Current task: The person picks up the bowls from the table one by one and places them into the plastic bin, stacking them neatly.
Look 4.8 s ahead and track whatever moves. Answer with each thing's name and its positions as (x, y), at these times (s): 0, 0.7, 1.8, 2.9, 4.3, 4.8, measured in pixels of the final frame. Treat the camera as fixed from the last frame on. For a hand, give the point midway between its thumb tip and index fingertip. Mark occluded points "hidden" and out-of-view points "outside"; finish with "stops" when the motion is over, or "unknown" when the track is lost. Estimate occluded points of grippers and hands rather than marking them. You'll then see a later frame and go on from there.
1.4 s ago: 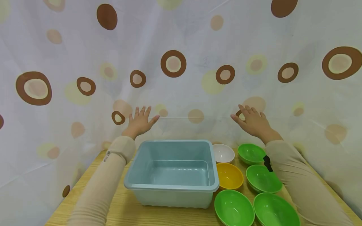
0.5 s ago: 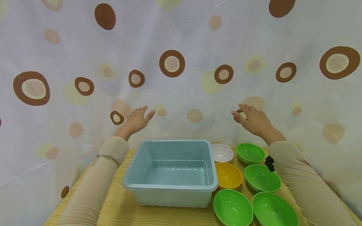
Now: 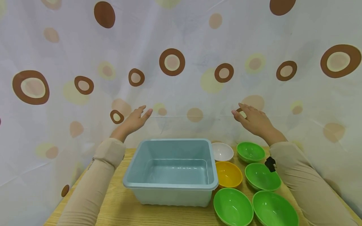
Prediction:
left hand: (154, 108) (152, 110) (148, 118) (145, 137) (145, 151) (145, 151)
right hand: (238, 109) (236, 112) (238, 114) (237, 123) (236, 138) (236, 143)

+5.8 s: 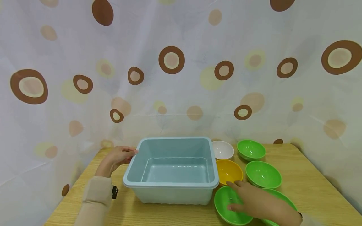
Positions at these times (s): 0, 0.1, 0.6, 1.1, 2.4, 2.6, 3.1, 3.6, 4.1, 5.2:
green plastic bowl: (234, 205) (234, 205) (234, 206) (233, 205) (243, 201) (241, 188) (217, 153) (197, 151) (179, 143) (172, 157)
right hand: (229, 192) (228, 196) (226, 201) (224, 202) (240, 197) (238, 184) (216, 151) (197, 148) (179, 142) (173, 156)

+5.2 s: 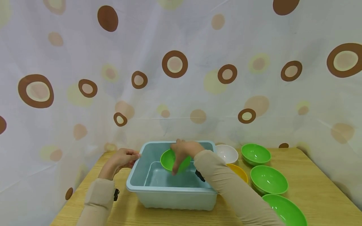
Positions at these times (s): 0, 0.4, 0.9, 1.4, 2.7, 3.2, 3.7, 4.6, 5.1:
green plastic bowl: (175, 161) (177, 166) (180, 171) (180, 175) stops
right hand: (176, 159) (177, 163) (180, 167) (179, 171) (181, 172) (174, 165) (183, 143) (224, 146) (227, 166)

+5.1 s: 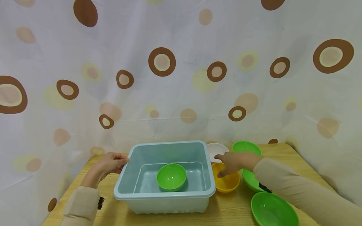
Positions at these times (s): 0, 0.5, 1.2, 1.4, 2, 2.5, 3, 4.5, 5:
yellow plastic bowl: (225, 178) (225, 178) (226, 179) (226, 179) (229, 178) (230, 173) (232, 166) (226, 137) (210, 134)
right hand: (219, 165) (216, 174) (219, 176) (220, 177) (224, 174) (225, 170) (226, 163) (219, 133) (205, 129)

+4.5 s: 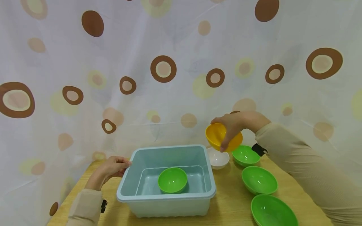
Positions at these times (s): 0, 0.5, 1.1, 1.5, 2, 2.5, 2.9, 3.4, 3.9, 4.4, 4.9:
yellow plastic bowl: (224, 137) (210, 134) (193, 137) (181, 138) (172, 147) (167, 160) (168, 167) (171, 171) (172, 176) (171, 177) (170, 180)
right hand: (218, 135) (205, 132) (188, 135) (177, 137) (169, 146) (164, 160) (166, 165) (169, 170) (171, 174) stops

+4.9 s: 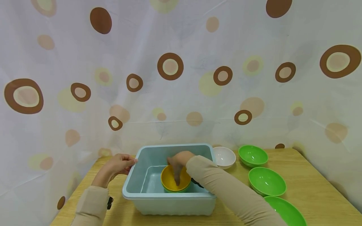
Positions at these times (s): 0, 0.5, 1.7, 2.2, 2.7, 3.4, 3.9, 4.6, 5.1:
right hand: (177, 172) (178, 172) (174, 175) (174, 175) (176, 176) (167, 156) (192, 129) (216, 132) (216, 150)

